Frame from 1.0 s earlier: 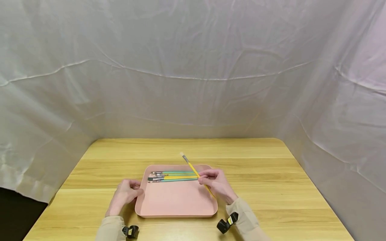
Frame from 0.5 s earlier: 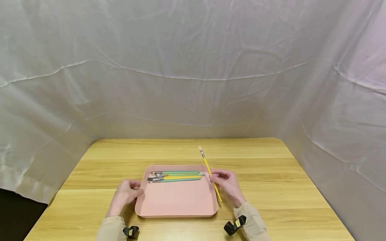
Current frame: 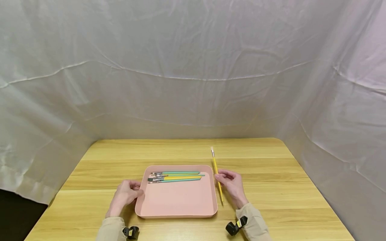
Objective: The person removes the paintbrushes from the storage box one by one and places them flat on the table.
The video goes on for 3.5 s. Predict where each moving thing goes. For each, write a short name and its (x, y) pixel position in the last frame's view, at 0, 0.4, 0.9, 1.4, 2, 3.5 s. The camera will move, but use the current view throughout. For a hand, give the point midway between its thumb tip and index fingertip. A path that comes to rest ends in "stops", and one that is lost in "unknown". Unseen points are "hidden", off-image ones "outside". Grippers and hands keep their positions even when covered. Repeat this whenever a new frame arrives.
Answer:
right hand: (218, 174) (219, 177) (219, 179) (219, 180) (219, 179) (201, 171)

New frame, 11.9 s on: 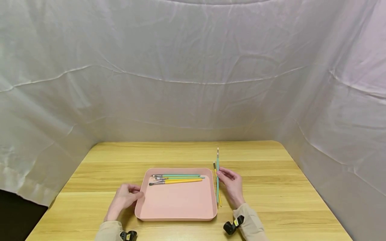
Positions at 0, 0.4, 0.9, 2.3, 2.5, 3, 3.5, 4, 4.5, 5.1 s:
green paintbrush: (218, 175) (221, 177) (221, 180) (220, 184) stops
right hand: (219, 171) (222, 172) (221, 175) (220, 178) (220, 178) (220, 176) (216, 171) (203, 171) (194, 174) (185, 175)

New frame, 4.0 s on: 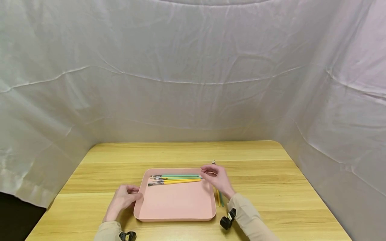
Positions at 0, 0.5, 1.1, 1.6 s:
right hand: (202, 171) (193, 174) (184, 175) (178, 178)

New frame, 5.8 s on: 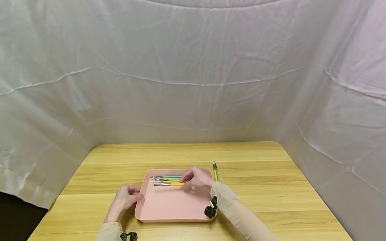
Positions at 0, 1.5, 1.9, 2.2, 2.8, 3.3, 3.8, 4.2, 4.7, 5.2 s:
yellow paintbrush with dark bristles: (182, 184) (196, 176) (204, 174) (210, 174) (219, 176) (223, 178) (223, 181) (223, 184) stops
right hand: (183, 185) (197, 176) (204, 174) (209, 172) (219, 173) (223, 175) (223, 177) stops

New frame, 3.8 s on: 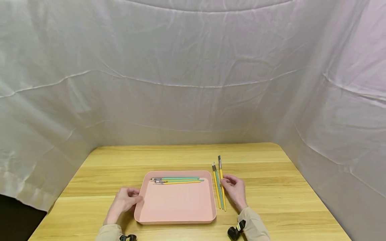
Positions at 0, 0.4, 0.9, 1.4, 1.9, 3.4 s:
right hand: (222, 179) (222, 180) (222, 181) (221, 181) (221, 181) (214, 177)

